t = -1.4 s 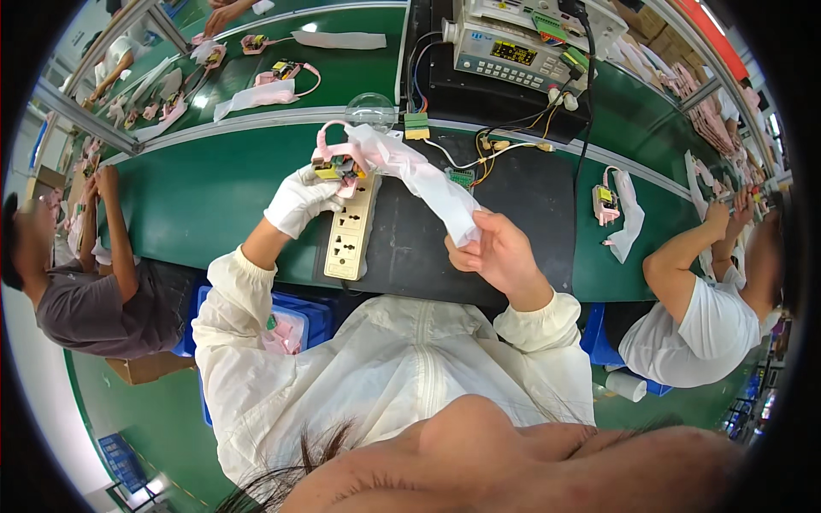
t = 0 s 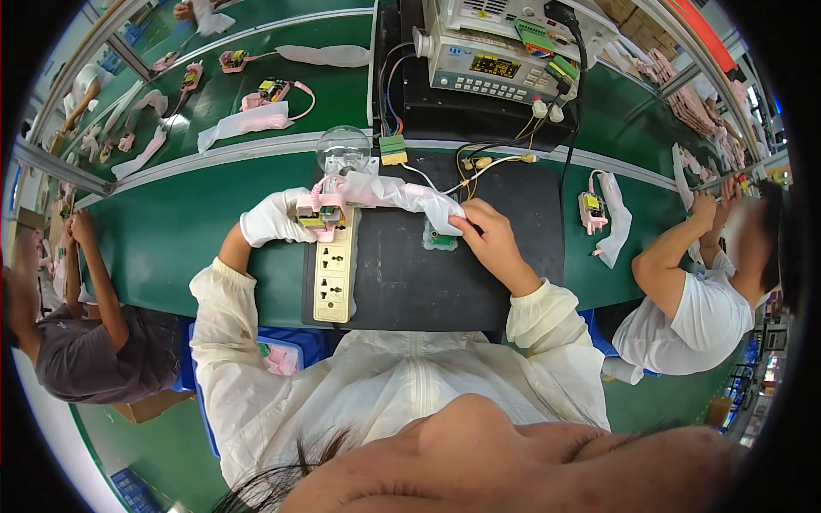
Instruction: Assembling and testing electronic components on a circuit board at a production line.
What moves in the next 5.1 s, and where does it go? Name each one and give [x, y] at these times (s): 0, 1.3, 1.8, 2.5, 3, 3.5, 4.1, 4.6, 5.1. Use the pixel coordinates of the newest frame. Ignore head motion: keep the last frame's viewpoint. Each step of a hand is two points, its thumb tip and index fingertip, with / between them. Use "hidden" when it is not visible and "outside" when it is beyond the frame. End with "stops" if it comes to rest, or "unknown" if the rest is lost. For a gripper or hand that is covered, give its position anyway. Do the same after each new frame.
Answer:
left hand: [321, 240]/[327, 208] [303, 231]/[316, 200] [300, 236]/[311, 206] [300, 232]/[314, 203] [297, 233]/[310, 205] [299, 232]/[311, 204] [297, 231]/[309, 207] [299, 237]/[308, 210] [299, 237]/[308, 209]
right hand: [458, 220]/[459, 213] [359, 385]/[346, 385] [369, 338]/[337, 346] [617, 344]/[450, 231] [373, 387]/[319, 358] [395, 394]/[343, 374] [382, 390]/[345, 379] [387, 397]/[351, 388] [385, 406]/[357, 387]

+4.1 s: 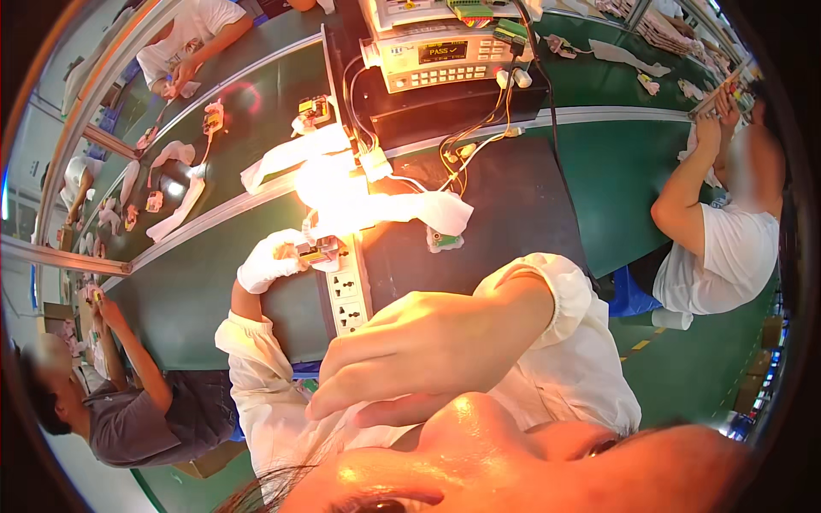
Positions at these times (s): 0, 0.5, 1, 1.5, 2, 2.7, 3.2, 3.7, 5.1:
pink power adapter with exposed circuit board and sleeved cable: [318, 250] [321, 247] [321, 247] [322, 248] [324, 246] [319, 245] [325, 271] [328, 292] [607, 192]
left hand: [303, 266]/[310, 241] [307, 272]/[309, 244] [307, 272]/[309, 243] [303, 267]/[310, 237] [316, 266]/[325, 226] [321, 260]/[327, 231] [334, 284]/[329, 244] [331, 296]/[347, 260] [301, 140]/[286, 126]
right hand: [373, 418]/[324, 415] [381, 424]/[340, 421] [392, 429]/[360, 414] [430, 434]/[415, 416] [466, 196]/[465, 186] [466, 218]/[457, 206] [468, 206]/[464, 186] [380, 311]/[378, 255] [606, 195]/[609, 198]

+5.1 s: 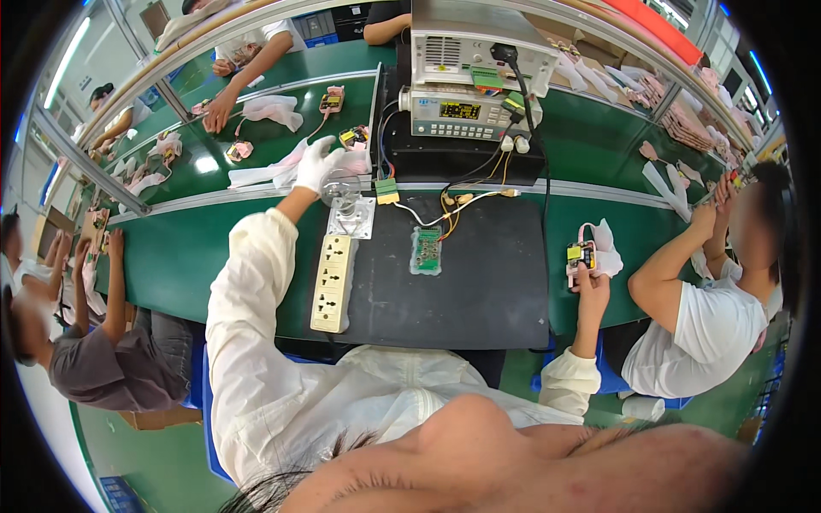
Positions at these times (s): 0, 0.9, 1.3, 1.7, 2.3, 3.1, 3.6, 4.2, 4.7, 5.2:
pink power adapter with exposed circuit board and sleeved cable: [581, 258] [595, 240] [595, 240] [595, 240] hidden hidden hidden hidden hidden hidden
pink power adapter with exposed circuit board and sleeved cable: [353, 137] [265, 144] [374, 250] [420, 232] [400, 235] [396, 249] [394, 239] [394, 243] [396, 246] [389, 232]
left hand: [341, 154]/[332, 139] [272, 169]/[269, 154] [394, 311]/[404, 287] [401, 265]/[376, 252] [365, 208]/[374, 197] [392, 224]/[404, 237] [396, 231]/[404, 226] [407, 244]/[408, 234] [416, 257]/[405, 225] [397, 236]/[400, 219]
right hand: [584, 265]/[587, 270] [595, 288]/[601, 276] [408, 326]/[415, 282] [512, 302]/[488, 292] [426, 258]/[420, 258] [401, 279]/[400, 269] [415, 256]/[419, 240] [414, 257]/[416, 242] [415, 256]/[412, 252] [413, 253]/[413, 254]

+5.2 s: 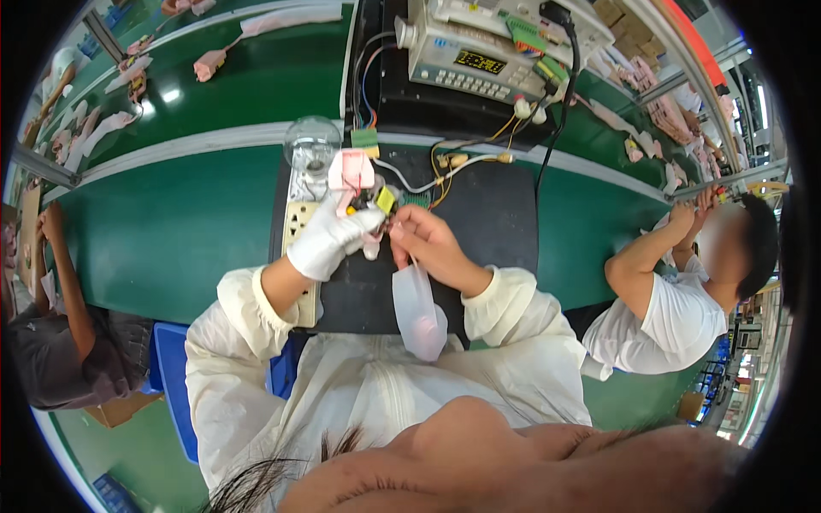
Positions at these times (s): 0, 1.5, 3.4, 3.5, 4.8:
pink power adapter with exposed circuit board and sleeved cable: [368, 203] [372, 213] [374, 225] stops
left hand: [382, 213]/[382, 187] [369, 208]/[374, 187] [380, 209]/[382, 201] [380, 208]/[382, 201] [366, 201]/[378, 205]
right hand: [396, 229]/[395, 230] [399, 230]/[405, 221] [400, 238]/[408, 239] [399, 239]/[409, 241] [387, 256]/[404, 253]

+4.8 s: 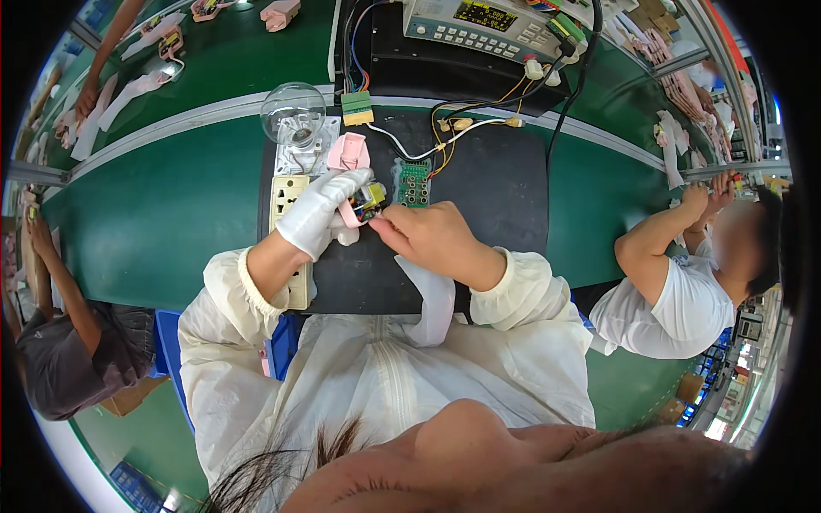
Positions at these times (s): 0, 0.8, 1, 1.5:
left hand: [356, 171]/[371, 174] [377, 190]/[383, 187] [370, 184]/[381, 185] [359, 175]/[377, 180]
right hand: [381, 230]/[400, 226] [387, 231]/[395, 245] [385, 233]/[396, 246] [382, 232]/[397, 227]

